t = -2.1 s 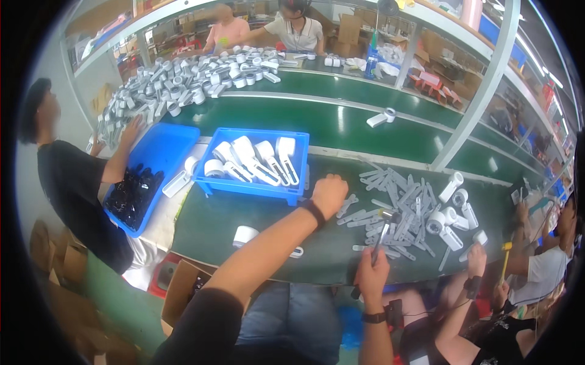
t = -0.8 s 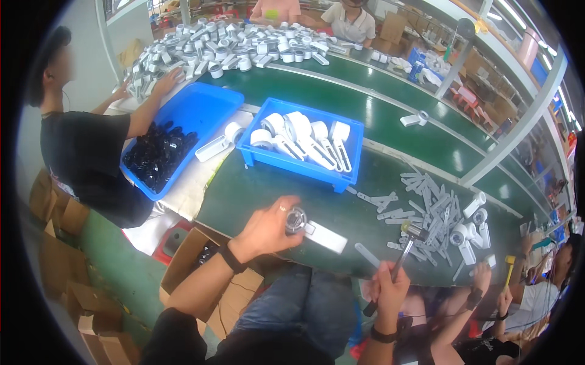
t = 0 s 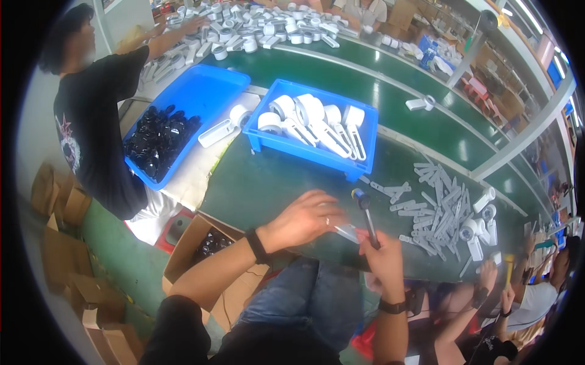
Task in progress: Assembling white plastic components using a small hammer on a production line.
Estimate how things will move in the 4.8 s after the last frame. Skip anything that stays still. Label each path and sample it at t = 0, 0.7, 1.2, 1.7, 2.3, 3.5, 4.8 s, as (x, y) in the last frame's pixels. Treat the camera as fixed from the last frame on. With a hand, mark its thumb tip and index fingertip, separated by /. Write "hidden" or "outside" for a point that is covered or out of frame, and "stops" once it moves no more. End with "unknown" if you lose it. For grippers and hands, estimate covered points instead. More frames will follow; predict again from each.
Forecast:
small metal-shafted mallet: (369, 224) (374, 226) (374, 226) (391, 265) (369, 258) (394, 250) (356, 253)
white plastic fan housing: (338, 229) (339, 230) (341, 227) (343, 226) (343, 229) (372, 228) (373, 232)
gray plastic strip: (347, 233) (347, 231) (348, 230) (353, 231) (351, 232) (361, 229) (364, 232)
left hand: (331, 229)/(343, 212) (326, 232)/(348, 229) (325, 229)/(351, 229) (330, 229)/(350, 228) (339, 231)/(354, 226) (343, 238)/(358, 229) (345, 241)/(330, 186)
right hand: (360, 237)/(358, 233) (358, 234)/(354, 233) (357, 234)/(354, 231) (383, 285)/(393, 259) (371, 282)/(378, 258) (385, 279)/(396, 254) (359, 280)/(367, 251)

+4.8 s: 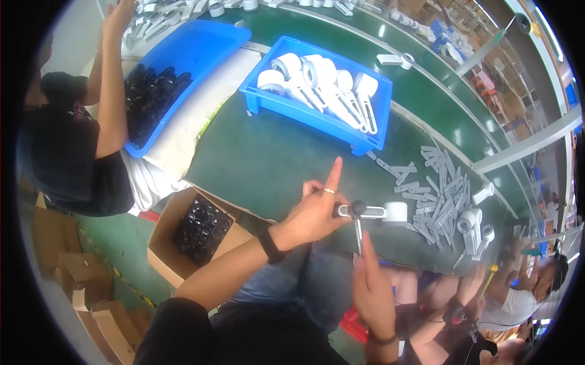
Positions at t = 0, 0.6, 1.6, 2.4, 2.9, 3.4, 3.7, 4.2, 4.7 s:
small metal-shafted mallet: (359, 235) (406, 251) (405, 216) (423, 225) (420, 234) (395, 210) (396, 209) (397, 214) (415, 229)
white plastic fan housing: (377, 212) (379, 216) (359, 208) (359, 208) (359, 208) (358, 208) (366, 214) stops
gray plastic strip: hidden hidden hidden (419, 152) (388, 221) (370, 215) (375, 218) (372, 220) (379, 219)
left hand: (347, 218)/(337, 157) (346, 222)/(354, 180) (349, 186)/(363, 163) (404, 160)/(402, 157) (364, 229)/(373, 201) (358, 215)/(374, 193) (350, 216)/(369, 211) (355, 220)/(375, 219) (355, 214)/(375, 217)
right hand: (360, 265)/(372, 233) (376, 266)/(383, 251) (390, 230)/(396, 215) (408, 225)/(404, 221) (398, 238)/(397, 230) (385, 226)/(382, 218) (384, 224)/(383, 215) (379, 225)/(375, 220) (405, 250)/(406, 231)

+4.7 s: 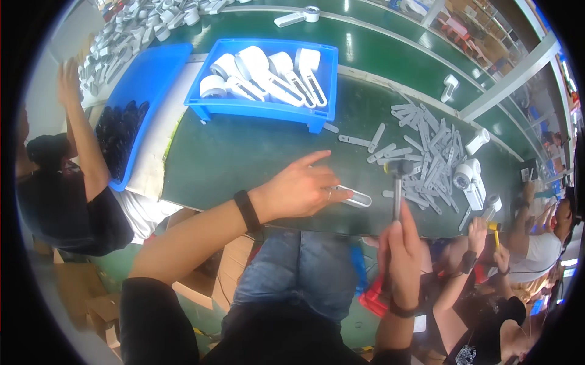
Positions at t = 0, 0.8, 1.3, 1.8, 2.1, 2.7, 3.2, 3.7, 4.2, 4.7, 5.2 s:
small metal-shafted mallet: (398, 199) (374, 223) (406, 237) (399, 223) (400, 224) (362, 222) (352, 222) (412, 198) (383, 172) (381, 180) (380, 180)
white plastic fan housing: (343, 193) (349, 195) (368, 194) (362, 193) (363, 194) (357, 195) (360, 193) (357, 207) (166, 142) (155, 113) hidden
white plastic fan housing: (263, 76) (263, 76) (263, 76) (263, 76) (263, 76) (263, 76) (263, 76) (263, 76) (263, 76) (260, 74) (295, 178)
gray plastic strip: (354, 196) (355, 198) (352, 197) (347, 195) (348, 196) (335, 199) (330, 198) hidden hidden hidden hidden
left hand: (326, 197)/(348, 195) (332, 197)/(352, 193) (331, 210)/(356, 196) (327, 208)/(342, 194) (327, 208)/(340, 196) (329, 209)/(309, 152) (330, 211)/(302, 150) (314, 213)/(335, 198) (161, 175)/(148, 161) (240, 82)/(255, 47) (268, 187)/(262, 149)
right hand: (389, 224)/(389, 203) (378, 252)/(383, 227) (392, 267)/(397, 242) (384, 254)/(397, 227) (385, 261)/(399, 229) (360, 257)/(373, 224) (347, 258)/(359, 223) (401, 223)/(409, 201) (378, 199)/(377, 183) (368, 200)/(370, 190) (370, 199)/(370, 192)

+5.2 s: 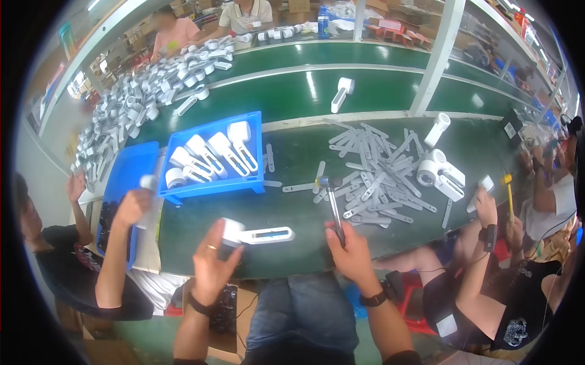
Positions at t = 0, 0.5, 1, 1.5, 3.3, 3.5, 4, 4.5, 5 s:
small metal-shafted mallet: (335, 214) (350, 208) (337, 224) (384, 217) (334, 223) (321, 224) (313, 215) (324, 219) (334, 224)
white plastic fan housing: (254, 235) (267, 237) (267, 237) (267, 237) (278, 236) (277, 235) (288, 236) stops
gray plastic strip: hidden (354, 124) (351, 127) (338, 211) (286, 239) (282, 238) (288, 237) stops
left hand: (238, 246)/(221, 218) (289, 199)/(292, 173) (338, 128)/(341, 126) (332, 212)/(331, 206) (279, 240)/(271, 204) (278, 239)/(269, 201) (276, 242)/(287, 230) (277, 246)/(290, 237) (281, 245)/(295, 236)
right hand: (329, 234)/(331, 227) (339, 228)/(343, 231) (328, 241)/(333, 232) (359, 233)/(355, 219) (320, 237)/(318, 236) (312, 237)/(311, 228) (312, 236)/(313, 230) (309, 238)/(312, 234) (328, 245)/(327, 238)

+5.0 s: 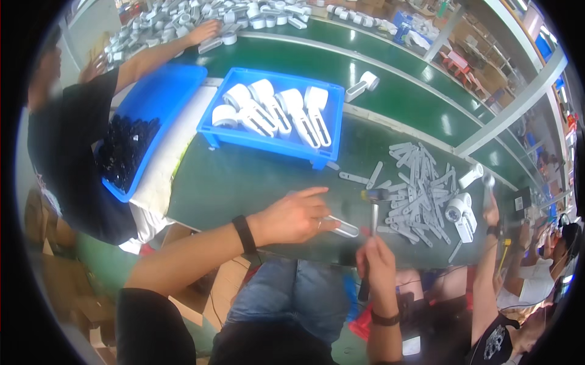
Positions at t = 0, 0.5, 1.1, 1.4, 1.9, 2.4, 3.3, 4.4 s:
small metal-shafted mallet: (374, 224) (367, 252) (374, 257) (394, 264) (370, 239) (375, 240) (376, 244) (334, 245)
white plastic fan housing: (333, 224) (337, 225) (335, 230) (355, 214) (343, 214) (345, 215) (340, 215) (346, 216)
gray plastic strip: (343, 226) (345, 228) (345, 235) (342, 221) (330, 219) (332, 220) (324, 221) (328, 222)
left hand: (320, 228)/(338, 225) (330, 229)/(340, 225) (336, 229)/(345, 224) (333, 240)/(344, 231) (306, 232)/(322, 221) (304, 235)/(322, 220) (308, 233)/(317, 207) (314, 234)/(290, 181)
right hand: (364, 243)/(359, 234) (368, 278)/(375, 255) (373, 277)/(375, 257) (387, 289)/(394, 264) (366, 268)/(376, 242) (366, 272)/(377, 244) (367, 279)/(378, 249) (336, 275)/(343, 244)

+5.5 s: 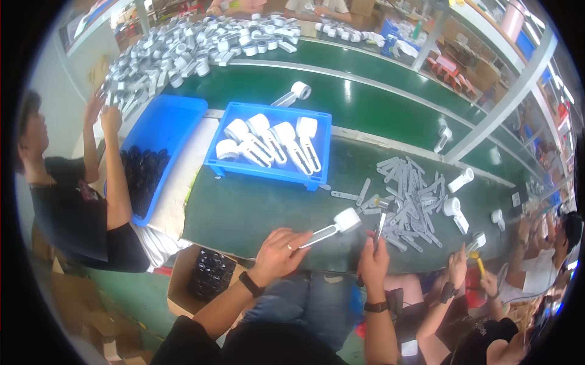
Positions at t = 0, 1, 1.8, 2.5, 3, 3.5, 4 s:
small metal-shafted mallet: (379, 230) (361, 244) (386, 298) (415, 267) (403, 260) (356, 247) (368, 233)
white plastic fan housing: (333, 228) (311, 228) (319, 235) (319, 235) (329, 239) stops
gray plastic strip: hidden hidden hidden (398, 249) (368, 255) (336, 242) (342, 244)
left hand: (308, 249)/(313, 235) (310, 251)/(324, 255) (398, 247)/(401, 240) (391, 243)/(390, 240) (321, 244)/(324, 225) (323, 244)/(332, 224) (320, 248)/(336, 241)
right hand: (370, 240)/(367, 234) (334, 263)/(347, 253) (369, 291)/(371, 289) (397, 270)/(402, 257) (377, 266)/(372, 263) (351, 253)/(350, 248) (351, 246)/(349, 242)

